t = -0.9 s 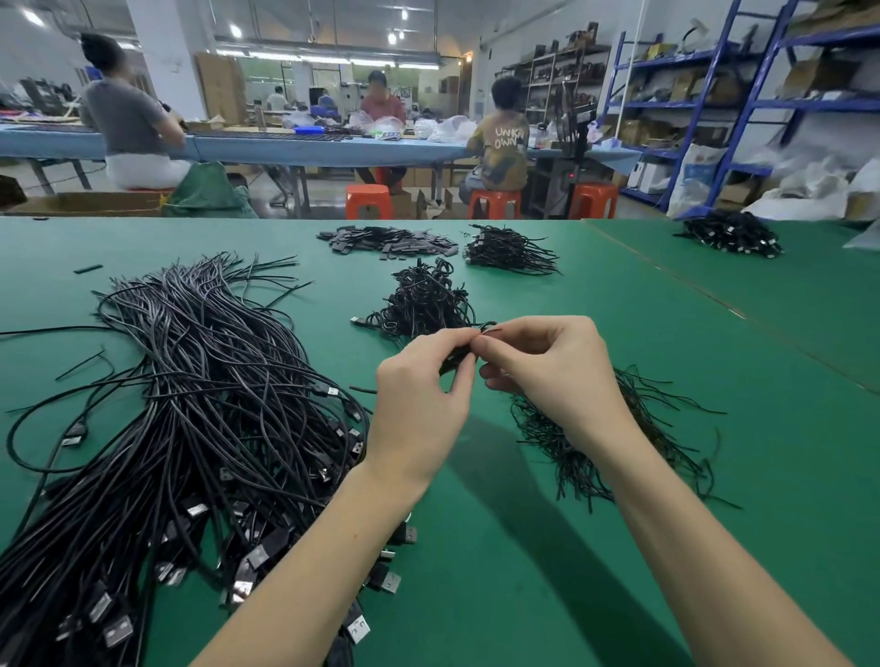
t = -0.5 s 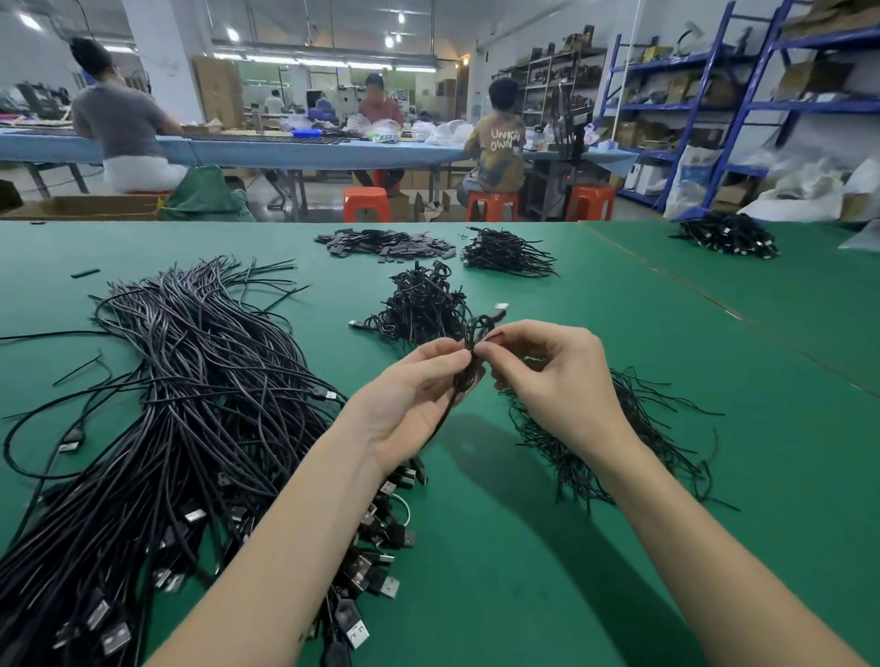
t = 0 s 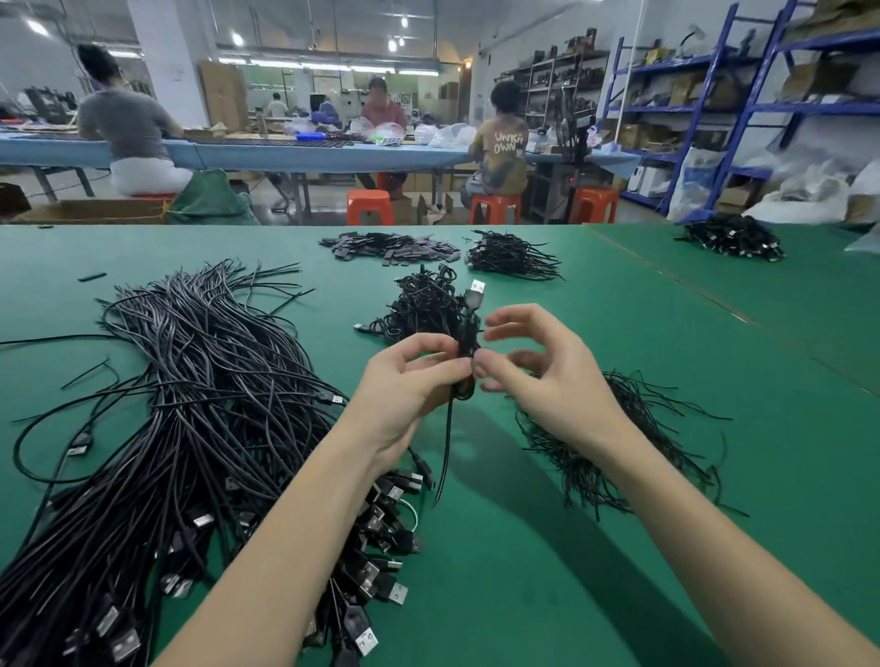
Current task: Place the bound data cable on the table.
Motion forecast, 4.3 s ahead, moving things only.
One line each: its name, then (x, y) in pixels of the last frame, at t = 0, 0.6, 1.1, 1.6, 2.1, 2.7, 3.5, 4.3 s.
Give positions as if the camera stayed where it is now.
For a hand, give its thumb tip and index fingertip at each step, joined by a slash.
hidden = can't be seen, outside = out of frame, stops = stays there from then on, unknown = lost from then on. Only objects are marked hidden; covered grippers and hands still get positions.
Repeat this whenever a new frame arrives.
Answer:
coiled black USB cable: (466, 355) (469, 359) (466, 363) (461, 369) (453, 366) (444, 355) (459, 366) (457, 370)
left hand: (475, 368)/(461, 347) (473, 376)/(463, 354) (475, 377)/(462, 359) (470, 380)/(456, 358) (459, 380)/(448, 357) (449, 370)/(437, 345) (464, 383)/(455, 358) (463, 384)/(449, 359)
right hand: (481, 353)/(490, 329) (478, 386)/(473, 374) (471, 368)/(473, 368) (466, 386)/(467, 394) (473, 383)/(472, 372) (480, 366)/(487, 352) (488, 367)/(488, 352) (475, 375)/(461, 399)

